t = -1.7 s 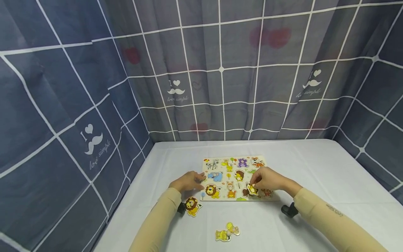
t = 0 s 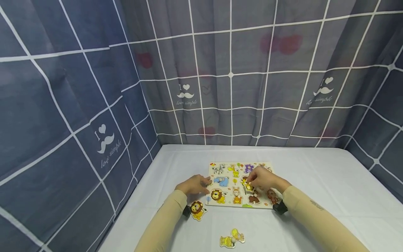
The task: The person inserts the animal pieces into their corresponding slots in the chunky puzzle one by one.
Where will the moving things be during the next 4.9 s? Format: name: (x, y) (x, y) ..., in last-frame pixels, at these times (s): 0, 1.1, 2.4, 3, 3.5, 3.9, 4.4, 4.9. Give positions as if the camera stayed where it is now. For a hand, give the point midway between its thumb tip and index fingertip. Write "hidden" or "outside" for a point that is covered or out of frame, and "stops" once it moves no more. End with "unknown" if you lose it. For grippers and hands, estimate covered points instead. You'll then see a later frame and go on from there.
right hand: (249, 186) (245, 182) (244, 182) (246, 182) (249, 184) (246, 180) (238, 194) (237, 201)

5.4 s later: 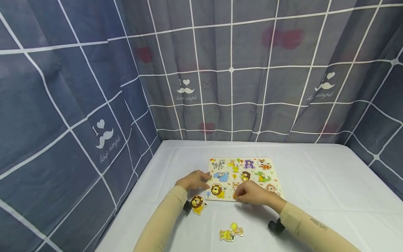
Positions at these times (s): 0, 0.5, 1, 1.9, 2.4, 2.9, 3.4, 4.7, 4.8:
right hand: (234, 202) (234, 205) (234, 213) (232, 227) (231, 231) (230, 232) (229, 236) (230, 241) (230, 241)

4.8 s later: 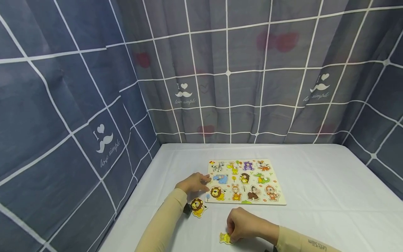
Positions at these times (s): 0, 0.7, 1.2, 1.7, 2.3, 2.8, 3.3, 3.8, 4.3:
yellow giraffe puzzle piece: (228, 238) (229, 237) (230, 233) (232, 225) (234, 218) (235, 214) (235, 211) (236, 206) (236, 203)
right hand: (231, 243) (231, 239) (233, 234) (235, 227) (236, 220) (237, 214) (237, 211) (237, 207) (236, 202)

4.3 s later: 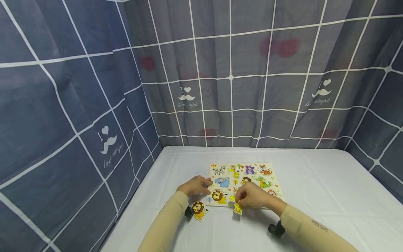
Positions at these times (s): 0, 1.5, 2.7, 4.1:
yellow giraffe puzzle piece: (237, 206) (240, 192) (241, 182) (240, 176)
right hand: (238, 206) (242, 191) (242, 183) (240, 175)

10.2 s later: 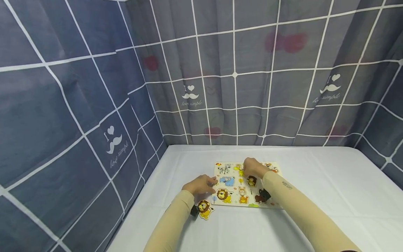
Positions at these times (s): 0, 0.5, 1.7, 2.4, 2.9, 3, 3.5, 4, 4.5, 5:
right hand: (245, 177) (247, 179) (237, 183) (226, 191) (218, 196) (215, 197) (208, 203) (203, 211) stops

